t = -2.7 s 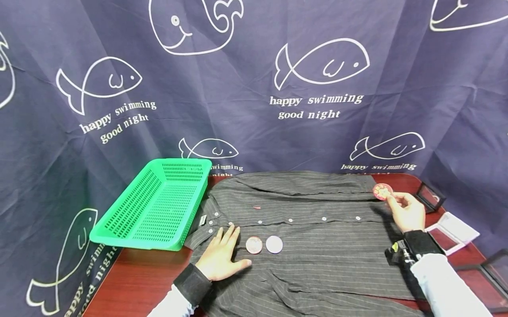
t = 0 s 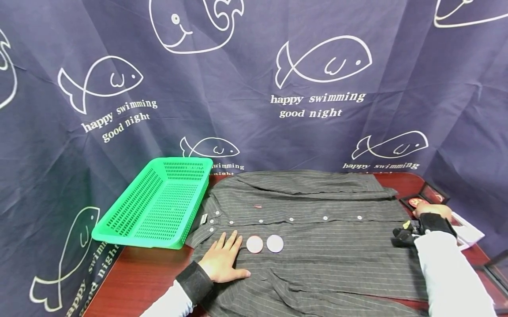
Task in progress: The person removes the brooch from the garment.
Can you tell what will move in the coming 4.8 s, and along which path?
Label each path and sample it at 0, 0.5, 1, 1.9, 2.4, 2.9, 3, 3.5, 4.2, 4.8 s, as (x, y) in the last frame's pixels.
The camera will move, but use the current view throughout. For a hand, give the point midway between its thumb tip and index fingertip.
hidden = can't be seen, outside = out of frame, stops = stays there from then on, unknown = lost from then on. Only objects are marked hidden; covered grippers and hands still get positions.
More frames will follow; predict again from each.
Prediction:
small black hinged display case: (425, 199) (425, 199) (415, 200) (416, 200) (416, 201) (415, 202) (415, 202) (413, 203) (409, 205) (407, 206)
right hand: (428, 214) (434, 210) (432, 197) (443, 193) (445, 195) (441, 196) (439, 197) (430, 203) (428, 209) (432, 208)

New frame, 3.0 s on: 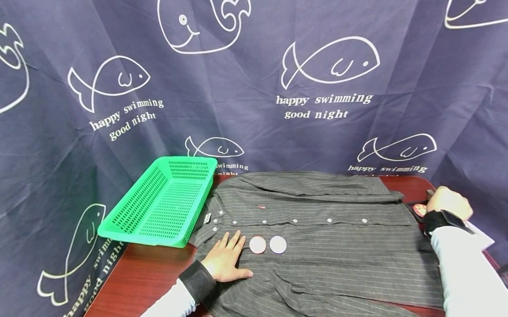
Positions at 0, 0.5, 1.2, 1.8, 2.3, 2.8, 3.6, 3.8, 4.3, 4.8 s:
small black hinged display case: (422, 206) (420, 207) (416, 209) (414, 210) (414, 210) (420, 212) (432, 216) stops
right hand: (447, 201) (437, 208) (436, 213) (439, 213) (434, 215) (414, 199) (340, 200) (325, 208) (297, 219) (277, 229)

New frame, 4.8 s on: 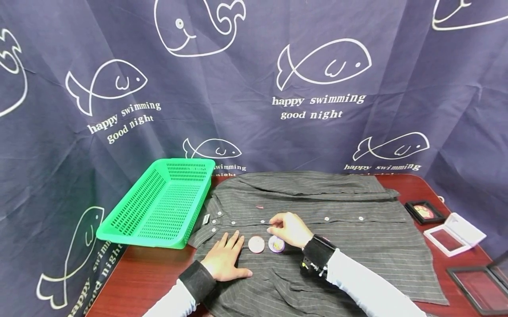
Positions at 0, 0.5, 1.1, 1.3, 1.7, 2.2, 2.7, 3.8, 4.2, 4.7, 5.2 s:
left hand: (251, 257) (251, 256) (251, 257) (251, 257) (251, 256) (253, 245) (258, 238) (257, 245) (258, 247) (261, 245) (261, 251)
right hand: (275, 228) (267, 237) (267, 243) (267, 244) (268, 243) (268, 241) (268, 241) (265, 242) (265, 246) (266, 247) (267, 253)

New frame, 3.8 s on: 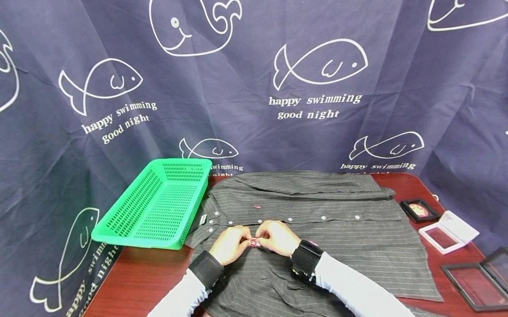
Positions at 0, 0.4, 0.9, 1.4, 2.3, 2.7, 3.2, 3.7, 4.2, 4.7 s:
round red brooch with white pattern: (255, 242) (254, 244) (255, 246) (255, 251) (253, 255) stops
right hand: (262, 242) (262, 246) (263, 247) (264, 253) (263, 260) stops

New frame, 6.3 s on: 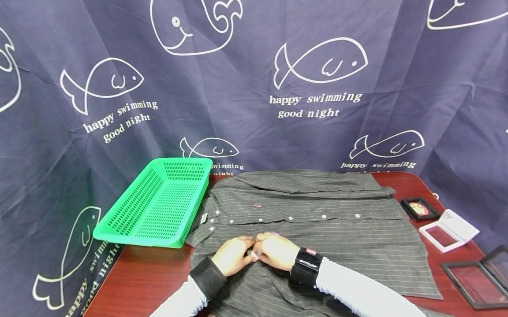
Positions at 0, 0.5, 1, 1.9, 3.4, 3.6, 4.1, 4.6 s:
round red brooch with white pattern: (253, 254) (253, 254) (253, 252) (252, 248) (253, 244) stops
right hand: (261, 258) (265, 259) (264, 258) (264, 253) (265, 245) stops

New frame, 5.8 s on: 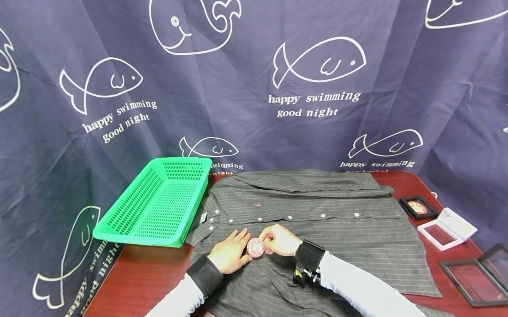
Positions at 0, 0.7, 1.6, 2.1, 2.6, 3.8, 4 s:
round red brooch with white pattern: (256, 247) (263, 236) (284, 213) (291, 205) (295, 206) (291, 204) (289, 205)
right hand: (267, 247) (275, 238) (296, 215) (303, 207) (306, 208) (303, 207) (302, 208)

